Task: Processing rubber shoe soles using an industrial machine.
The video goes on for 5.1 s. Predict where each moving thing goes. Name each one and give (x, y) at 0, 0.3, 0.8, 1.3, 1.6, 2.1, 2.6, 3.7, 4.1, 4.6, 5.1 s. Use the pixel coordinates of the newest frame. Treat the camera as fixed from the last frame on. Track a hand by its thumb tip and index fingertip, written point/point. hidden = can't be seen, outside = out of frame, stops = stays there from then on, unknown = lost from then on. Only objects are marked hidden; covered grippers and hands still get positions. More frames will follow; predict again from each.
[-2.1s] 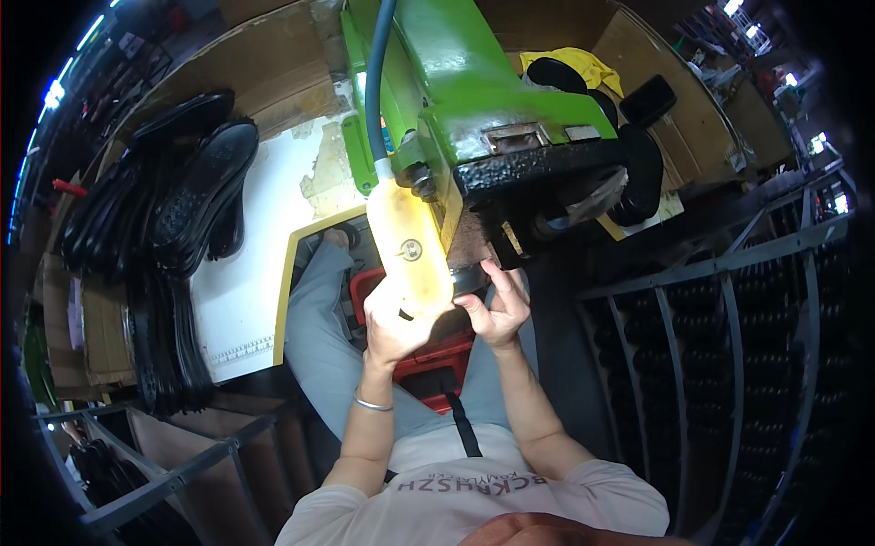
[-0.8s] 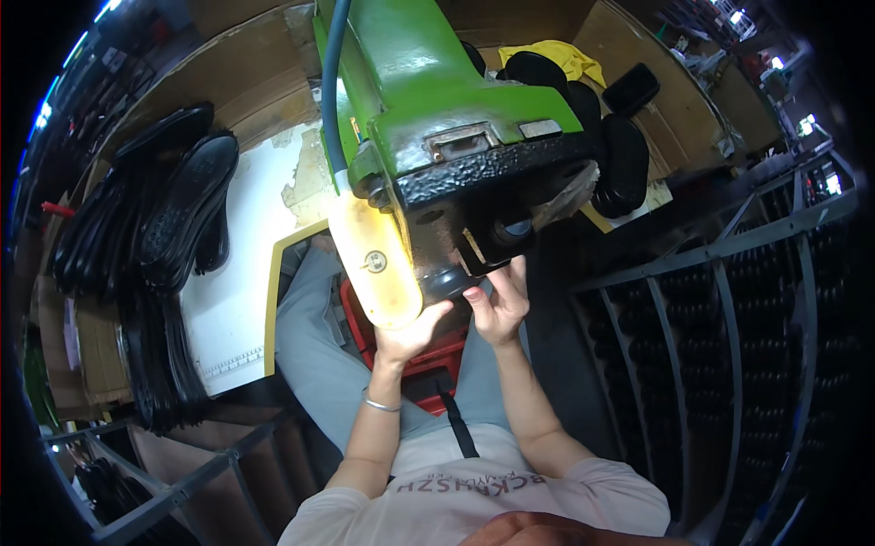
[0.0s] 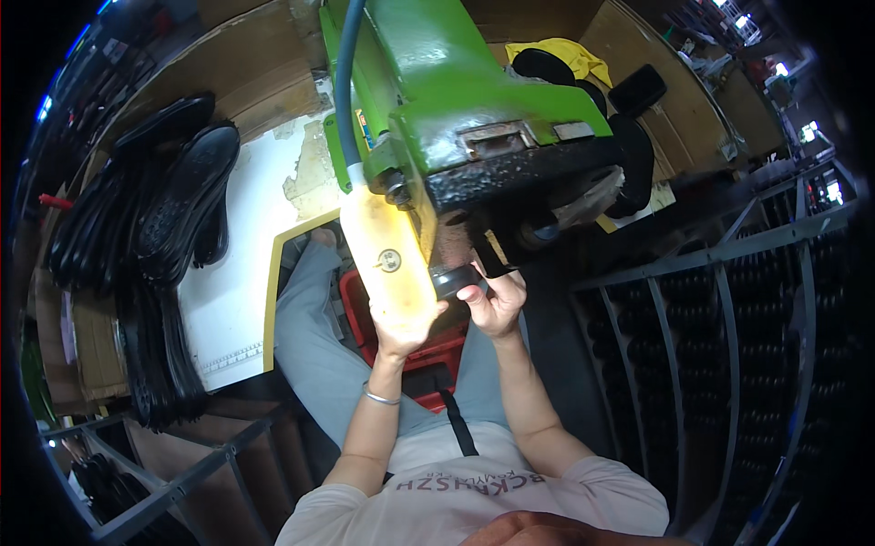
black rubber shoe sole: (455, 280) (453, 282) (490, 276) (428, 288) (427, 321) (647, 224) (627, 165) (636, 167) stops
black rubber shoe sole: (185, 195) (185, 195) (185, 195) (185, 195) (185, 195) (185, 195) (213, 183) (469, 271) (426, 286) (393, 307) (399, 290)
left hand: (442, 304)/(417, 280) (455, 301)/(429, 281) (457, 301)/(423, 275) (345, 336)/(320, 314) (382, 366)/(377, 365) (183, 259)/(169, 227) (196, 251)/(177, 249) (407, 309)/(388, 294) (356, 321)/(341, 305) (363, 346)/(320, 301) (380, 314)/(355, 284)
right hand: (452, 292)/(468, 253) (471, 282)/(477, 250) (536, 264)/(554, 254) (464, 279)/(505, 237) (464, 304)/(494, 253) (664, 287)/(675, 244) (638, 181)/(653, 175) (539, 256)/(589, 206) (489, 265)/(546, 211) (436, 295)/(496, 238) (476, 269)/(531, 219)

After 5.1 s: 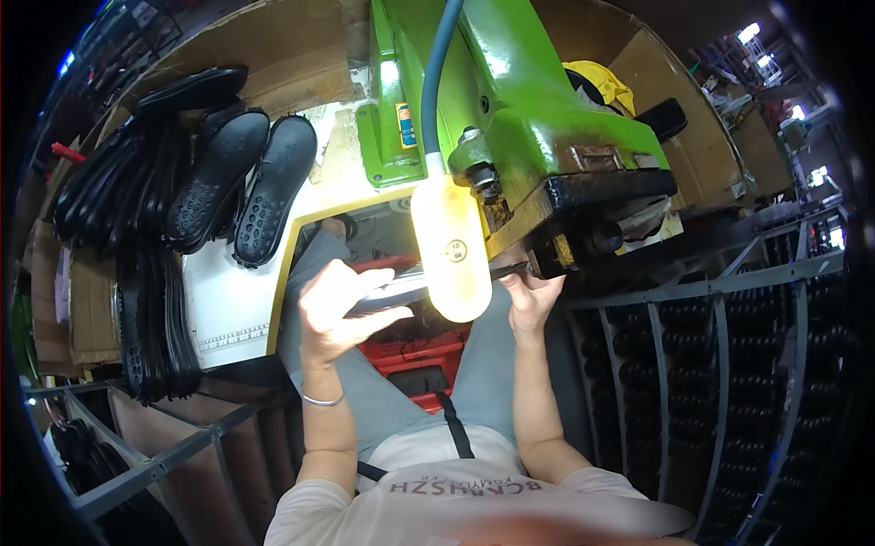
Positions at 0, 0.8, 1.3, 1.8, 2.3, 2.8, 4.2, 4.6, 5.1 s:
black rubber shoe sole: (424, 285) (486, 282) (471, 278) (479, 274) (502, 274) (483, 281) (516, 273) (414, 290) (513, 277)
left hand: (401, 307)/(382, 274) (426, 287)/(426, 276) (461, 290)/(444, 276) (479, 284)/(454, 271) (464, 284)/(445, 258) (377, 305)/(359, 295) (446, 298)/(415, 264) (348, 317)/(322, 292) (454, 308)/(428, 274)
right hand: (496, 274)/(552, 232) (460, 278)/(495, 250) (479, 287)/(483, 264) (459, 291)/(464, 268) (537, 278)/(564, 260) (529, 280)/(567, 247) (561, 272)/(591, 265) (476, 284)/(516, 260) (575, 279)/(616, 261)

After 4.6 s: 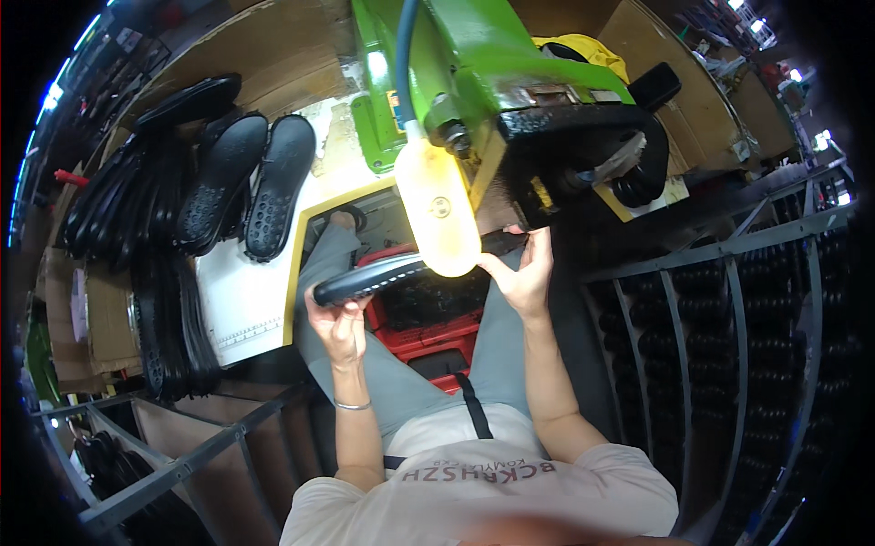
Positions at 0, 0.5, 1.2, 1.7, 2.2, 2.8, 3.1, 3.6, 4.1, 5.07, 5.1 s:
black rubber shoe sole: (414, 265) (510, 241) (428, 266) (566, 279) (619, 117) (623, 114) (612, 87) stops
black rubber shoe sole: (279, 187) (279, 187) (279, 187) (279, 187) (283, 178) (301, 230) (440, 296) (469, 251) (407, 260) (472, 249) (475, 249)
left hand: (356, 301)/(329, 280) (458, 282)/(430, 251) (394, 308)/(369, 287) (450, 284)/(424, 236) (309, 225)/(293, 210) (296, 300)/(281, 285) (406, 337)/(392, 319) (406, 287)/(388, 269) (362, 286)/(350, 268) (466, 263)/(447, 252) (470, 262)/(451, 252)
right hand: (478, 257)/(515, 229) (576, 244)/(616, 223) (503, 250)/(543, 209) (567, 318)/(576, 274) (631, 138)/(627, 122) (607, 151)/(613, 144) (503, 279)/(526, 222) (515, 236)/(552, 193) (452, 256)/(498, 212) (513, 249)/(523, 230) (521, 245)/(537, 227)

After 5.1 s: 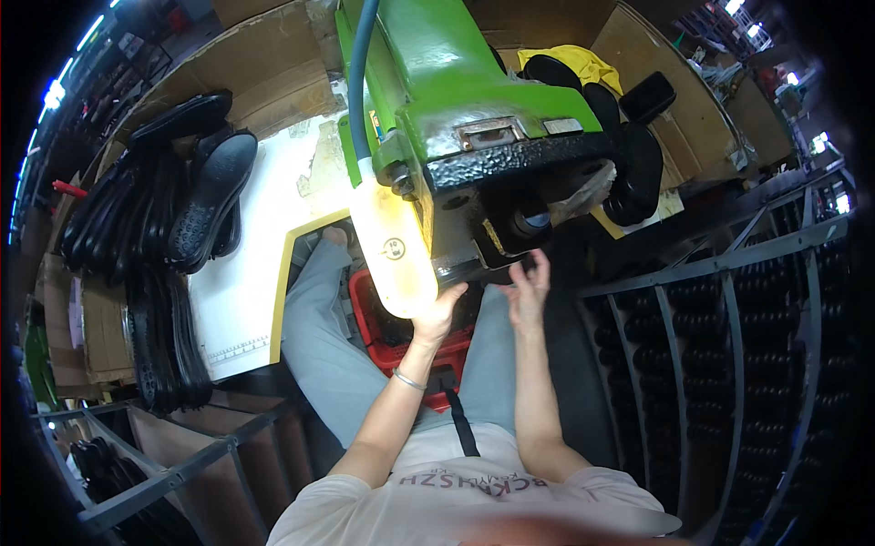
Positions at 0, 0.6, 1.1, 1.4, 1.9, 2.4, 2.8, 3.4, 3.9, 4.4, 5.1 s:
black rubber shoe sole: (465, 270) (456, 273) (382, 299) (418, 282) (468, 274) (455, 279) (418, 301) (431, 292) (388, 308) (424, 300) (445, 313)
left hand: (460, 282)/(442, 273) (380, 302)/(353, 287) (322, 328)/(305, 320) (416, 297)/(397, 273) (461, 291)/(434, 266) (385, 313)/(365, 279) (417, 327)/(389, 302) (460, 305)/(424, 292) (429, 331)/(421, 325) (382, 302)/(372, 291) (404, 300)/(386, 289)
right hand: (514, 265)/(531, 247) (519, 265)/(563, 230) (439, 293)/(484, 256) (442, 288)/(481, 255) (491, 279)/(498, 262) (505, 270)/(538, 250) (454, 295)/(472, 259) (508, 286)/(502, 245) (474, 306)/(470, 271) (513, 348)/(515, 309) (510, 349)/(514, 311)

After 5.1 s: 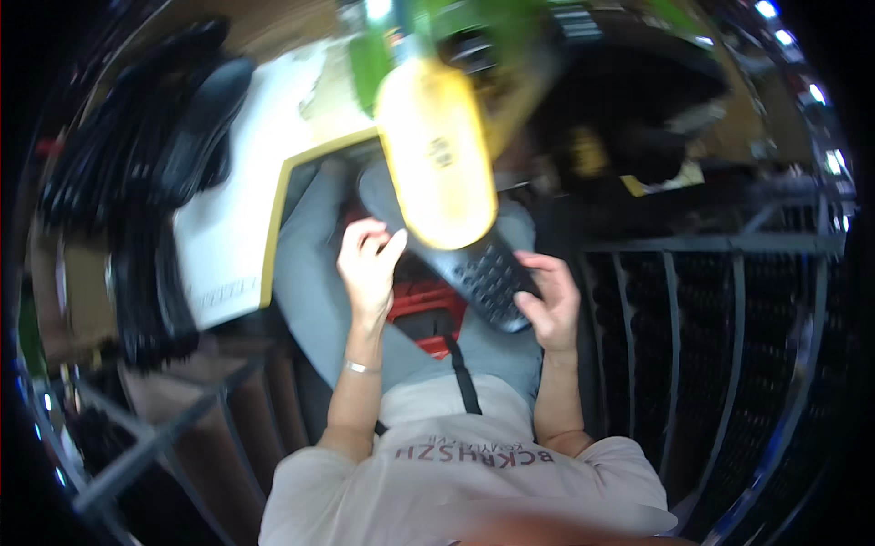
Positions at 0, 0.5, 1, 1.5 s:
black rubber shoe sole: (451, 254) (702, 153) (661, 123) hidden
left hand: (402, 240)/(382, 228) (362, 252)/(361, 248) (218, 284)/(217, 282) (190, 200)/(175, 182)
right hand: (517, 296)/(522, 256) (706, 186)/(709, 165) (663, 131)/(678, 122) (659, 166)/(673, 144)

